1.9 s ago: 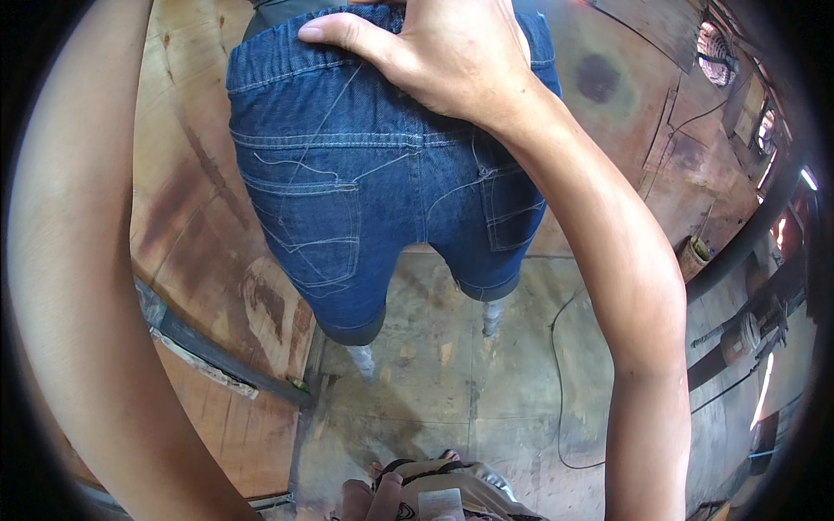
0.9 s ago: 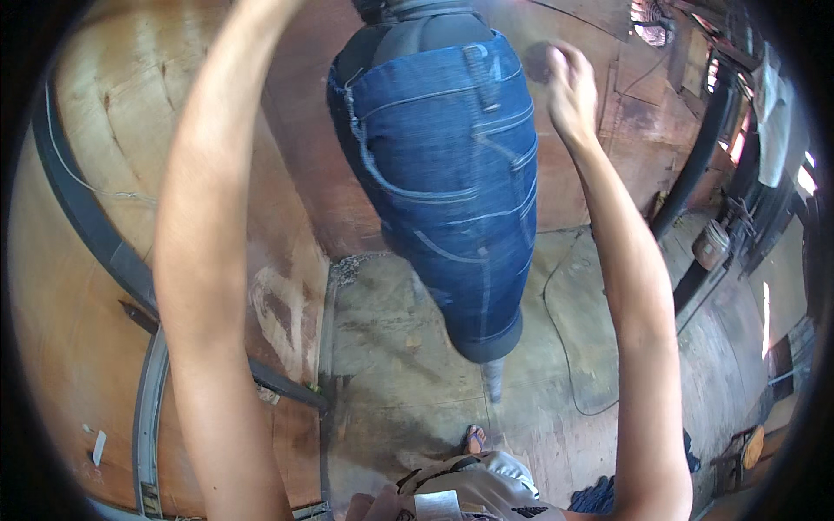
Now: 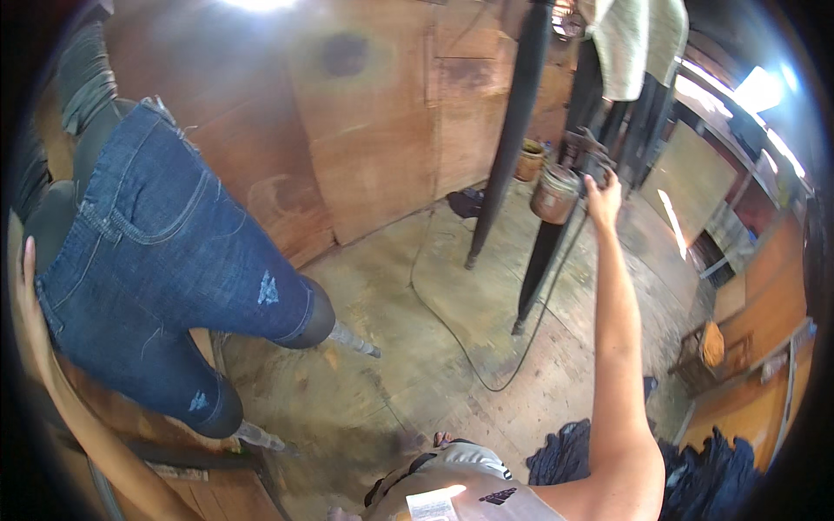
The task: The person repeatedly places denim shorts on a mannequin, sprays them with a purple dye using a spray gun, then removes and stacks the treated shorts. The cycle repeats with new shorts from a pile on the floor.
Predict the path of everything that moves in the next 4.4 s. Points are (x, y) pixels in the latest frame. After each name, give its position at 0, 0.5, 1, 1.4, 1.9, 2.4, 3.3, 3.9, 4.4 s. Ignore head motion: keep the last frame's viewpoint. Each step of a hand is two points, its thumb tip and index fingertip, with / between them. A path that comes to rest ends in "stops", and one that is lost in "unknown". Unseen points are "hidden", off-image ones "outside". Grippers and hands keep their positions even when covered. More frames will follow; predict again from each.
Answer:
distressed denim shorts: (163, 267) (155, 309) (156, 315) (152, 322) (152, 315) (167, 306) (147, 340) stops
inflatable mannequin legs: (176, 287) (169, 322) (169, 330) (161, 333) (163, 333) (178, 325) (159, 356) (164, 358) (166, 358)
spray gun with canister: (567, 182) (555, 201) (480, 380) (341, 467) (274, 519) outside outside outside outside
right hand: (587, 175)/(606, 170) (585, 151)/(573, 159) (494, 313)/(492, 320) (356, 412)/(363, 391) (317, 462)/(328, 402) (398, 502)/(391, 408) (257, 503)/(257, 451) outside/(255, 473) outside/(240, 505)

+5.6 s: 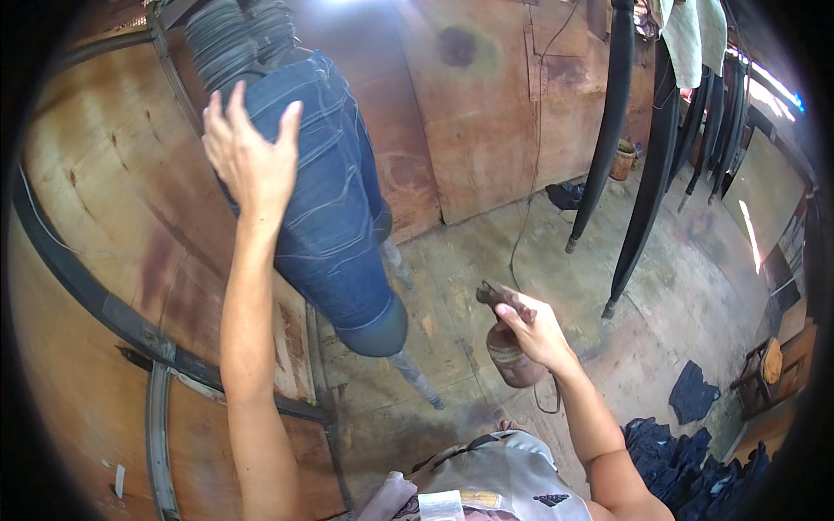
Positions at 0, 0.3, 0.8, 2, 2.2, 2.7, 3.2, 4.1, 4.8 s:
distressed denim shorts: (319, 195) (321, 169) (350, 161) (319, 171) (311, 171) (321, 172) stops
inflatable mannequin legs: (326, 215) (328, 181) (351, 185) (328, 189) (322, 195) (329, 190) (333, 195) (330, 183) (326, 181)
spray gun with canister: (512, 336) (512, 205) (547, 261) (466, 288) (449, 297) (452, 321) (431, 317) (446, 307) (402, 224)
left hand: (286, 104)/(233, 84) (238, 123)/(206, 103) (224, 105)/(216, 93) (227, 96)/(189, 99) (234, 96)/(208, 94) (258, 87)/(213, 90) (270, 79)/(248, 94) (221, 94)/(223, 88) (212, 75)/(178, 79)
right hand: (498, 309)/(499, 289) (550, 202)/(527, 162) (549, 230)/(535, 216) (445, 259)/(450, 241) (443, 270)/(441, 250) (429, 295)/(428, 272) (425, 307)/(424, 276) (443, 277)/(428, 270) (400, 191)/(385, 184)

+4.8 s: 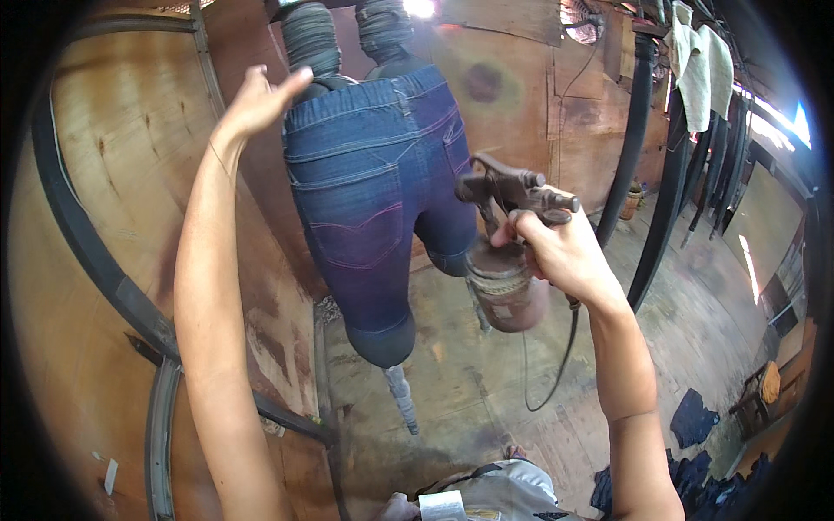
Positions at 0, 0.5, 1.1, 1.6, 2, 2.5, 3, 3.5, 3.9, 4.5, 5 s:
spray gun with canister: (508, 241) (487, 305) (632, 289) (667, 184) (659, 187) (658, 196) stops
left hand: (310, 74)/(257, 70) outside outside outside outside (457, 219)/(463, 199) (419, 494)/(409, 494) (427, 456)/(423, 458) (437, 479)/(436, 483) (318, 307)/(332, 319) (323, 298)/(328, 318)
right hand: (518, 213)/(499, 207) (491, 298)/(477, 250) (629, 285)/(623, 271) (677, 170)/(672, 173) (670, 173)/(665, 175) (610, 307)/(619, 288) (569, 486)/(573, 486) (531, 422)/(530, 420) (521, 420)/(518, 416) (474, 234)/(469, 238) (464, 233)/(461, 248)

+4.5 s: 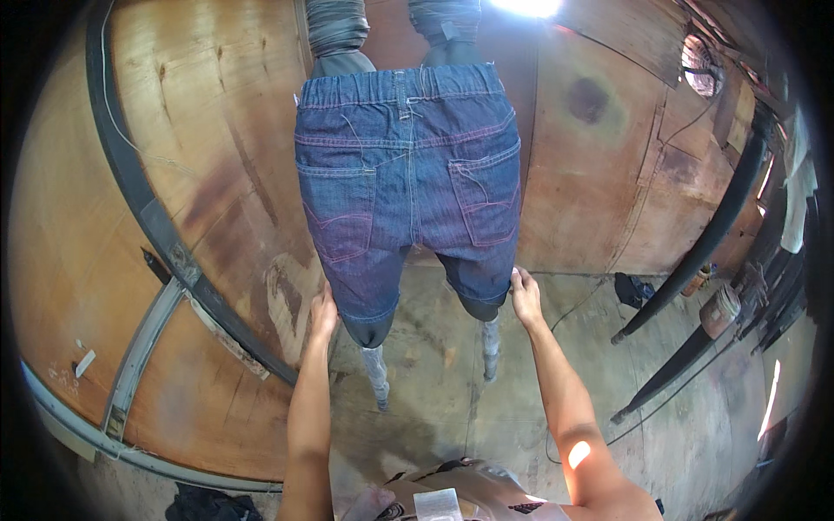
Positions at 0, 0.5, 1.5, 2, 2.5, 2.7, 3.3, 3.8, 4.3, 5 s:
distressed denim shorts: (409, 189) (401, 182) (414, 192) (431, 206) (435, 272) (445, 332) (425, 500) outside outside hidden
left hand: (328, 284)/(339, 299) (332, 278)/(333, 298) (332, 274)/(341, 277) (358, 281)/(365, 294) (372, 342)/(378, 355) (398, 387)/(398, 399) outside outside unknown
right hand: (516, 268)/(511, 269) (506, 263)/(499, 276) (517, 285)/(512, 283) (513, 298)/(508, 295) (507, 342)/(502, 340) (497, 394)/(497, 391) (459, 520)/outside outside outside outside

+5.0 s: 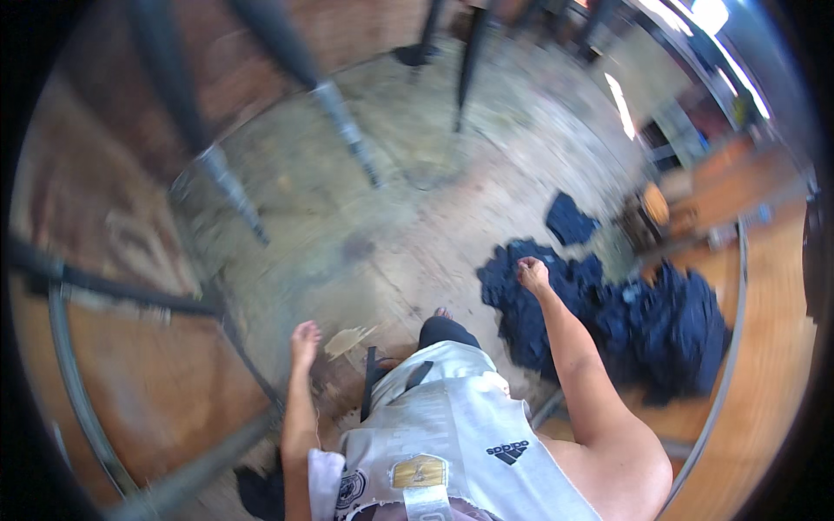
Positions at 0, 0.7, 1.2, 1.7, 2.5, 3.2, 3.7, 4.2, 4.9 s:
blue denim shorts: hidden (692, 342) (701, 345) (711, 346) (518, 321) (394, 246) (339, 219) (315, 259) (306, 219)
left hand: (312, 324)/(313, 322) (420, 327)/(414, 332) (464, 312)/(457, 310) (465, 314)/(458, 313) (466, 308)/(454, 318) (424, 253)/(427, 245) (336, 240)/(331, 231) (307, 282)/(300, 289) (277, 252)/(275, 245)
right hand: (522, 261)/(519, 262) (614, 373)/(611, 373) (683, 355)/(677, 362) (708, 363)/(709, 363) (582, 298)/(582, 289) (406, 213)/(402, 205) (335, 202)/(322, 202) (373, 255)/(378, 251) (346, 186)/(349, 185)

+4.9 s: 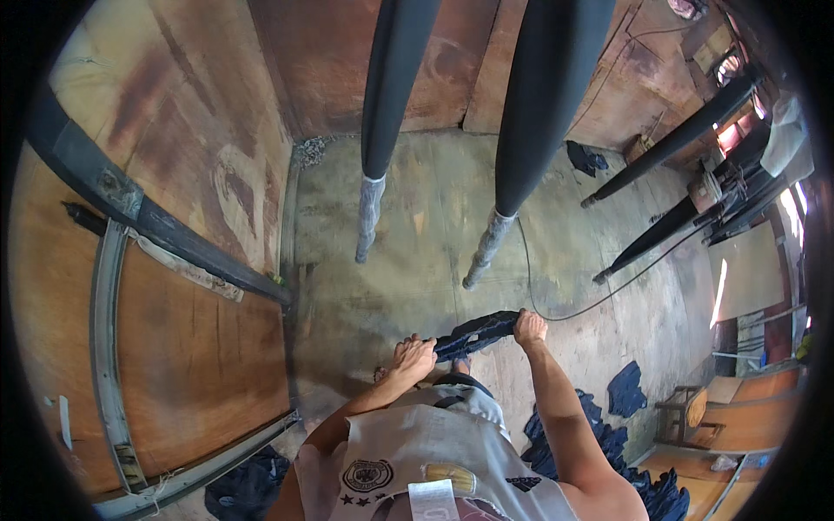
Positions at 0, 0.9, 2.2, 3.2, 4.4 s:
blue denim shorts: (472, 336) (468, 334) (445, 302) outside (468, 52)
left hand: (429, 355)/(428, 342) (457, 310)/(446, 317) (391, 283)/(389, 293) outside (376, 151)/(383, 150)
right hand: (520, 320)/(521, 318) (498, 316)/(502, 322) (503, 290)/(503, 293) outside (553, 140)/(550, 130)

